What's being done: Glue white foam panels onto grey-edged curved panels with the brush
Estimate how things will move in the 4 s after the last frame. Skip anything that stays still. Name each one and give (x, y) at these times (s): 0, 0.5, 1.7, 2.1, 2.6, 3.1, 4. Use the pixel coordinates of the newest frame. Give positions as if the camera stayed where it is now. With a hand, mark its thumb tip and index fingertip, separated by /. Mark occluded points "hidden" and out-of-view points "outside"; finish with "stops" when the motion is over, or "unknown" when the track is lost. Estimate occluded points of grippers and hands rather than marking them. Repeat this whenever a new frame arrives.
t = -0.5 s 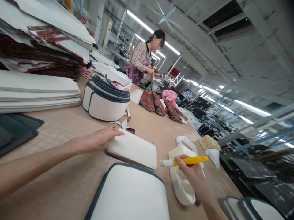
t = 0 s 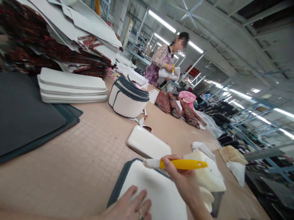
yellow-handled glue brush: (175, 164) (168, 164) outside outside outside outside (180, 152)
left hand: (142, 219)/(152, 217) outside/(153, 219) (135, 178)/(155, 179) (134, 182)/(156, 181) (138, 177)/(155, 175) (146, 170)/(158, 166) (130, 138)/(135, 139)
right hand: (164, 159)/(163, 162) (160, 159)/(160, 164) (172, 210)/(169, 218) (168, 219)/outside outside outside (171, 152)/(170, 147)

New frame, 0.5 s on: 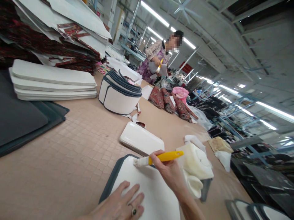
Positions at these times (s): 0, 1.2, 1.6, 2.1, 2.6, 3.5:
yellow-handled glue brush: (159, 158) (175, 213) outside outside outside (172, 147)
left hand: (128, 217)/(144, 213) (126, 175)/(147, 175) (125, 180)/(147, 177) (130, 174)/(147, 170) (137, 166)/(150, 161) (122, 135)/(127, 137)
right hand: (152, 155)/(151, 160) (161, 204)/(159, 211) (158, 212)/outside outside outside (163, 147)/(162, 142)

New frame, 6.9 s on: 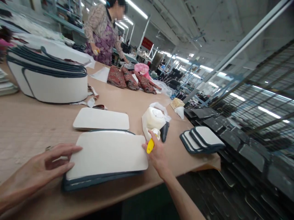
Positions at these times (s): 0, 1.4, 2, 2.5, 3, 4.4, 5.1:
yellow-handled glue brush: (151, 144) (157, 140) (148, 147) (147, 151) (125, 149) hidden (145, 141)
white foam panel: (109, 154) (115, 153) (110, 153) (110, 152) (115, 153) (108, 161) (112, 159)
left hand: (74, 162)/(77, 150) (82, 161)/(81, 151) (76, 160)/(79, 150) (78, 157)/(83, 151) (111, 152)/(122, 141) (97, 157)/(100, 140) (95, 148)/(101, 138)
right hand: (145, 145)/(147, 131) (149, 139)/(150, 131) (144, 144)/(143, 137) (146, 147)/(142, 141) (121, 153)/(118, 140) unknown

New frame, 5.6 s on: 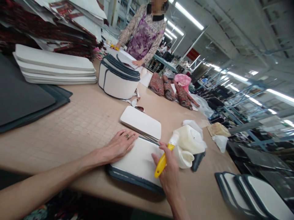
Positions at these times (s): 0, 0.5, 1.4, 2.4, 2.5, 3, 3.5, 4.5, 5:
yellow-handled glue brush: (166, 157) (162, 151) (171, 159) (198, 152) (195, 155) (181, 158) (150, 169) hidden hidden
white foam panel: (139, 159) (137, 158) (144, 162) (153, 163) (150, 163) (146, 162) (141, 159) (138, 139) (138, 139)
left hand: (133, 144)/(138, 138) (131, 136)/(137, 132) (139, 148)/(143, 140) (142, 153)/(145, 138) (143, 154)/(145, 138) (144, 156)/(148, 143) (143, 158)/(147, 143) (107, 91)/(113, 81) (105, 83)/(105, 72)
right hand: (156, 155)/(159, 148) (155, 149)/(155, 145) (165, 155)/(165, 151) (181, 150)/(188, 140) (180, 150)/(187, 141) (172, 154)/(176, 147) (150, 164)/(148, 156) unknown

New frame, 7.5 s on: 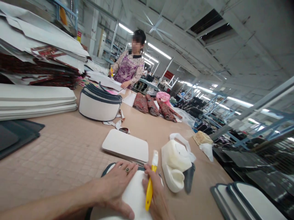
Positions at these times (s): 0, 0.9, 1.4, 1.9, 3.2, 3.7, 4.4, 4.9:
yellow-handled glue brush: (152, 180) (130, 186) (236, 207) hidden (211, 212) (165, 164) (127, 124) (127, 125)
left hand: (134, 219)/(138, 167) (106, 219)/(125, 185) (112, 202)/(126, 179) (124, 175)/(131, 167) (103, 146)/(107, 142) (107, 149)/(114, 146) (113, 153)/(114, 153) (113, 154)/(114, 154)
right hand: (146, 180)/(145, 169) (127, 183)/(127, 170) (223, 192)/(214, 182) unknown

